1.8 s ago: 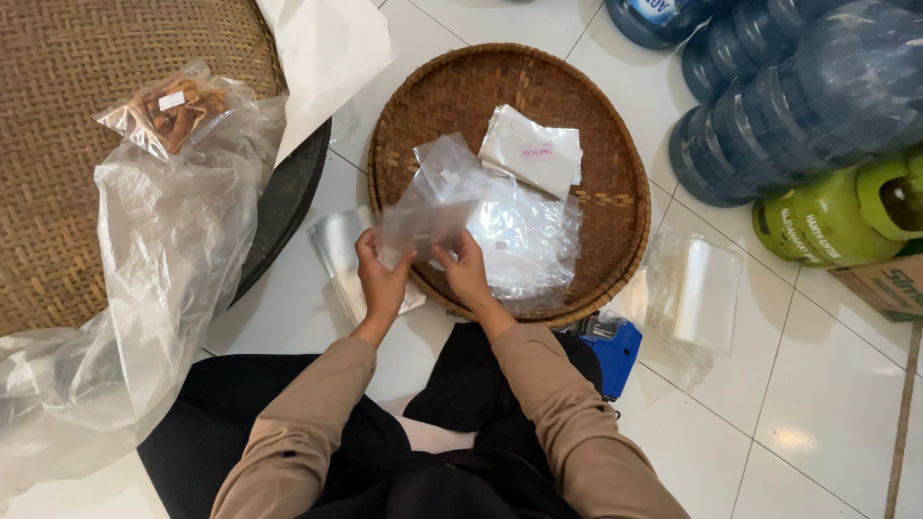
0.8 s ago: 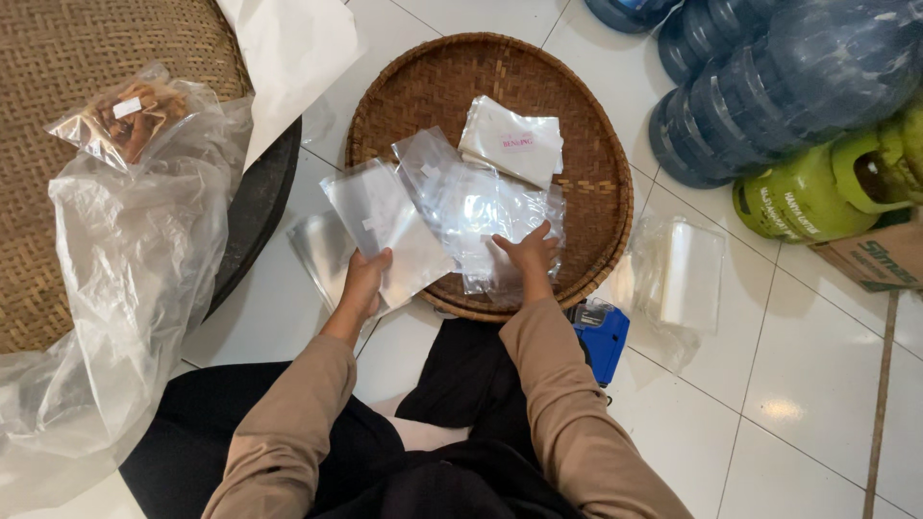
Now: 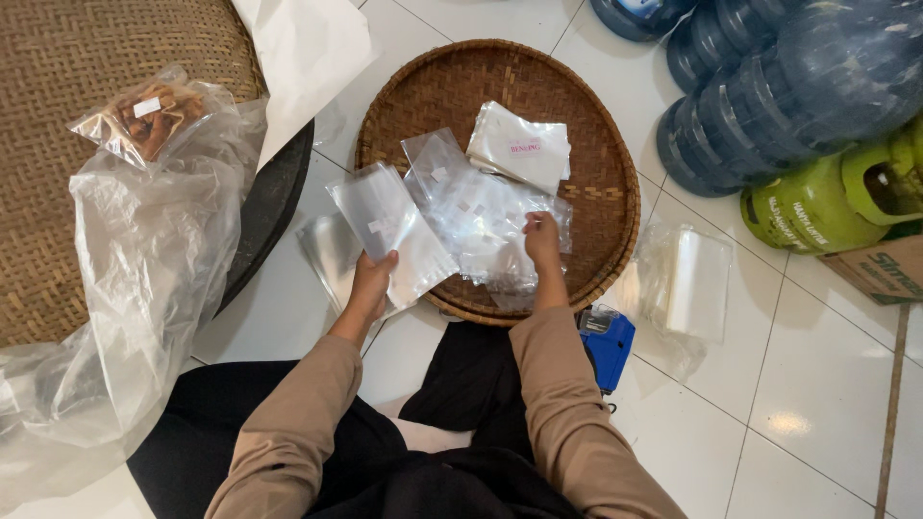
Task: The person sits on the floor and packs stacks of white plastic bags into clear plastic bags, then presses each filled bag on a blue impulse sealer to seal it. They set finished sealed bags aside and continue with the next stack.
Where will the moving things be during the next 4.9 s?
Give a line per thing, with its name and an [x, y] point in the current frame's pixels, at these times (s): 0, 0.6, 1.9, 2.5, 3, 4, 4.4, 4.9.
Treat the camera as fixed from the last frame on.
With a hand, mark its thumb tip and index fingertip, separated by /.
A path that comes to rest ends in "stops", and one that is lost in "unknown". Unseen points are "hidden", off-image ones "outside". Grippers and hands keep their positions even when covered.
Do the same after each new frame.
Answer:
stack of clear plastic bags: [392, 235] [377, 227] [382, 215] [384, 218] [383, 219] [384, 220] [418, 236] [422, 233]
left hand: [396, 252]/[391, 236] [382, 245]/[376, 232] [385, 235]/[378, 219] [388, 238]/[382, 226] [388, 240]/[379, 225] [389, 239]/[383, 226] [418, 256]/[418, 243] [406, 241]/[397, 227]
right hand: [528, 208]/[526, 207] [497, 220]/[498, 210] [467, 210]/[510, 210] [441, 220]/[463, 209] [510, 245]/[520, 205] [481, 227]/[494, 223] [492, 226]/[498, 202] [445, 240]/[448, 232]

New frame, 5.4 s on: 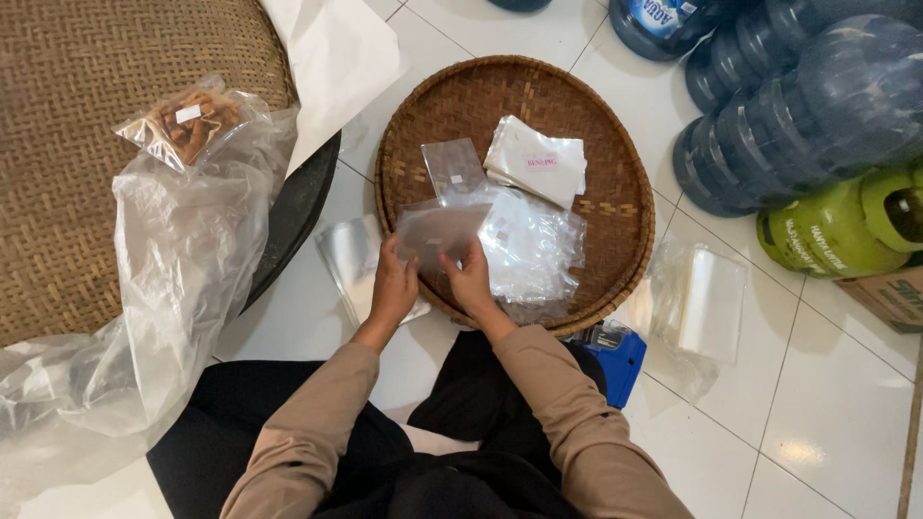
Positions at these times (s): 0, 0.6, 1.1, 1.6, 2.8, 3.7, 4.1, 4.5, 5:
stack of clear plastic bags: [440, 236] [431, 239] [432, 239] [438, 243] [418, 236] [405, 259] [431, 261] [417, 260] [415, 253]
left hand: [415, 259]/[397, 234] [442, 254]/[399, 251] [437, 257]/[417, 197] [436, 261]/[441, 213] [415, 252]/[413, 237] [401, 257]/[404, 248] [415, 256]/[425, 258] [412, 260]/[407, 247] [410, 253]/[410, 243]
right hand: [439, 256]/[450, 234] [441, 257]/[442, 240] [436, 264]/[429, 250] [432, 265]/[430, 253] [440, 272]/[437, 242] [524, 225]/[550, 203] [470, 247]/[467, 238] [496, 249]/[547, 215] [502, 225]/[528, 204]

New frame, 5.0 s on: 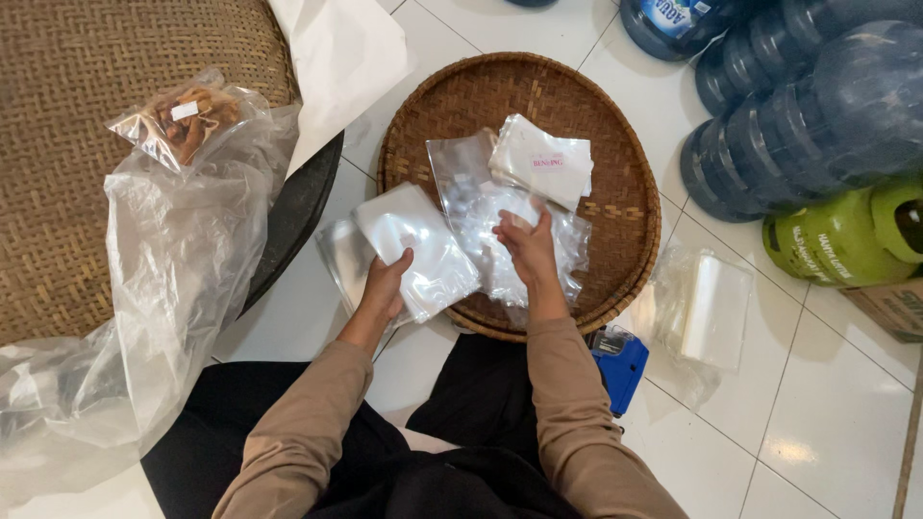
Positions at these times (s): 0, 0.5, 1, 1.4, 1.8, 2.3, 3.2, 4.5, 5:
stack of clear plastic bags: [417, 251] [412, 244] [411, 244] [413, 246] [412, 247] [434, 260] [447, 271] [445, 278] [453, 294]
left hand: [411, 251]/[412, 241] [410, 247]/[402, 228] [409, 248]/[402, 230] [410, 249]/[402, 231] [410, 250]/[402, 232] [434, 265]/[430, 244] [443, 268]/[445, 255] [413, 253]/[446, 255] [440, 269]/[441, 243]
right hand: [505, 224]/[532, 203] [480, 251]/[486, 240] [536, 246]/[552, 234] [584, 221]/[583, 214] [631, 225]/[634, 219] [575, 216]/[570, 202] [524, 213]/[523, 211] [537, 252]/[522, 243] [528, 206]/[526, 192]

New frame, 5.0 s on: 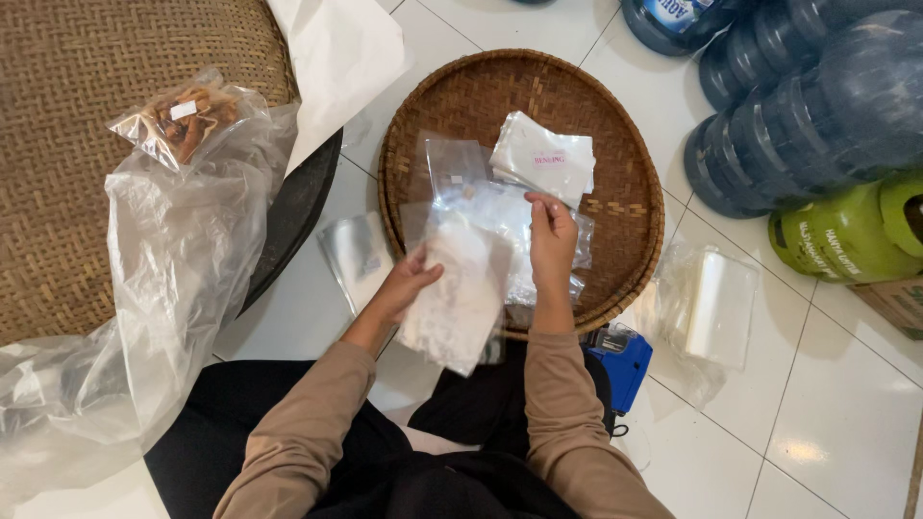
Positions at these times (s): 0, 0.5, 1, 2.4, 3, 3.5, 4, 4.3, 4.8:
stack of clear plastic bags: [456, 293] [436, 249] [458, 276] [444, 260] [445, 281] [460, 250] [442, 238] [438, 213] [427, 235]
left hand: [442, 268]/[443, 242] [404, 239]/[397, 218] [435, 260]/[432, 238] [426, 251]/[423, 240] [426, 257]/[399, 241] [425, 259]/[425, 259] [428, 256]/[405, 227] [449, 254]/[408, 223] [436, 244]/[364, 192]
right hand: [529, 204]/[528, 190] [464, 241]/[473, 247] [504, 209]/[507, 202] [505, 274]/[504, 266] [462, 266]/[465, 251] [456, 251]/[455, 239] [443, 260]/[444, 250] [440, 262]/[438, 256] [442, 266]/[436, 259]

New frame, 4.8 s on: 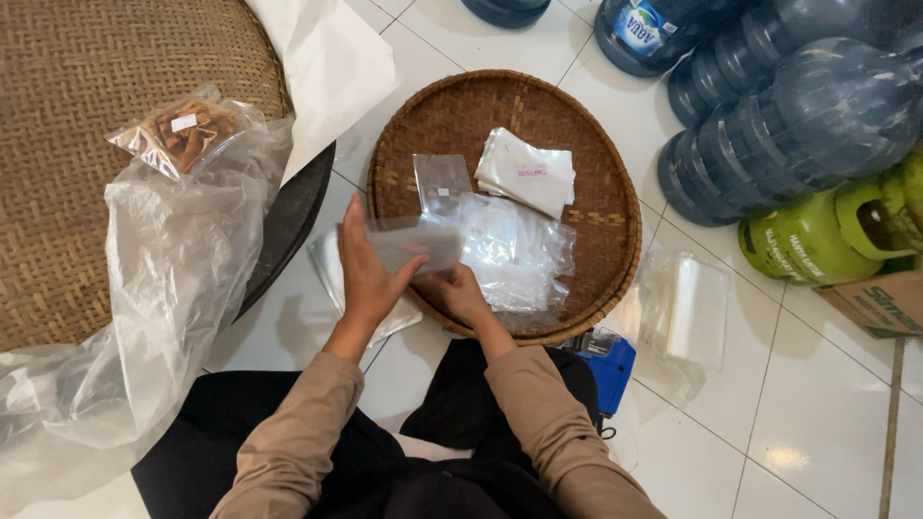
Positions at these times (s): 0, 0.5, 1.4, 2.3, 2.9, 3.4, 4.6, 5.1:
stack of clear plastic bags: [415, 247] [432, 262] [392, 257] [402, 254] [413, 262] [417, 235] [420, 249] [431, 267]
clear plastic bag with white sticker: [441, 186] [441, 186] hidden [483, 196] [456, 199] hidden hidden hidden
left hand: [425, 254]/[355, 203] [429, 266]/[425, 240] [385, 258]/[387, 252] [394, 255]/[396, 247] [407, 261]/[409, 253] [395, 222]/[406, 232] [398, 240]/[411, 235] [419, 264]/[421, 251]
right hand: [429, 278]/[423, 271] [425, 280]/[418, 275] [436, 244]/[435, 242] [510, 228]/[511, 223] [507, 250]/[509, 240] [483, 236]/[476, 228] [477, 248]/[474, 244] [467, 244]/[478, 236]

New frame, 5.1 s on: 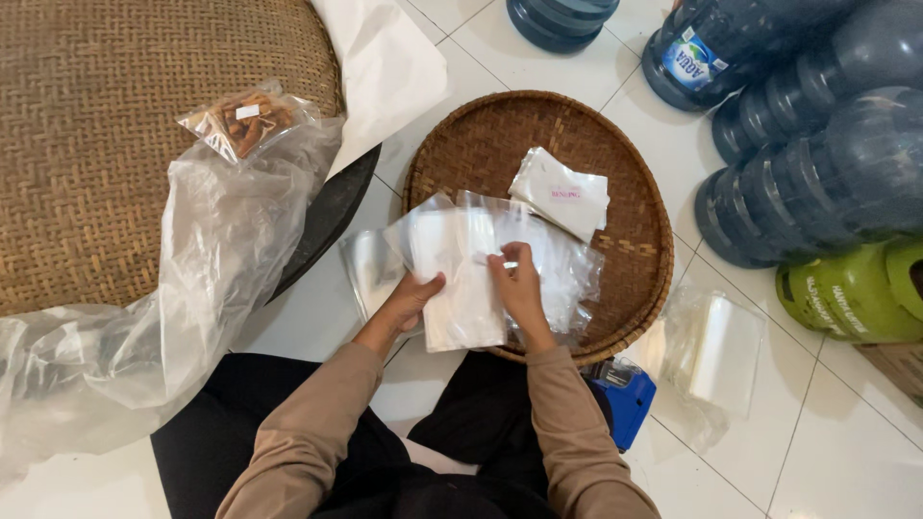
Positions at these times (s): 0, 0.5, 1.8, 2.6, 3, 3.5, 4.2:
stack of clear plastic bags: [456, 277] [453, 273] [416, 264] [440, 274] [457, 246] [453, 266] [426, 250]
left hand: [444, 272]/[447, 261] [443, 273]/[450, 267] [408, 259]/[410, 249] [430, 264]/[437, 260] [440, 261]/[437, 249] [425, 268]/[414, 236] [429, 274]/[424, 268]
right hand: [494, 258]/[505, 251] [535, 245]/[532, 248] [531, 289]/[586, 268] [511, 260]/[508, 243] [464, 267]/[478, 251] [451, 276]/[457, 257] [496, 276]/[537, 257]

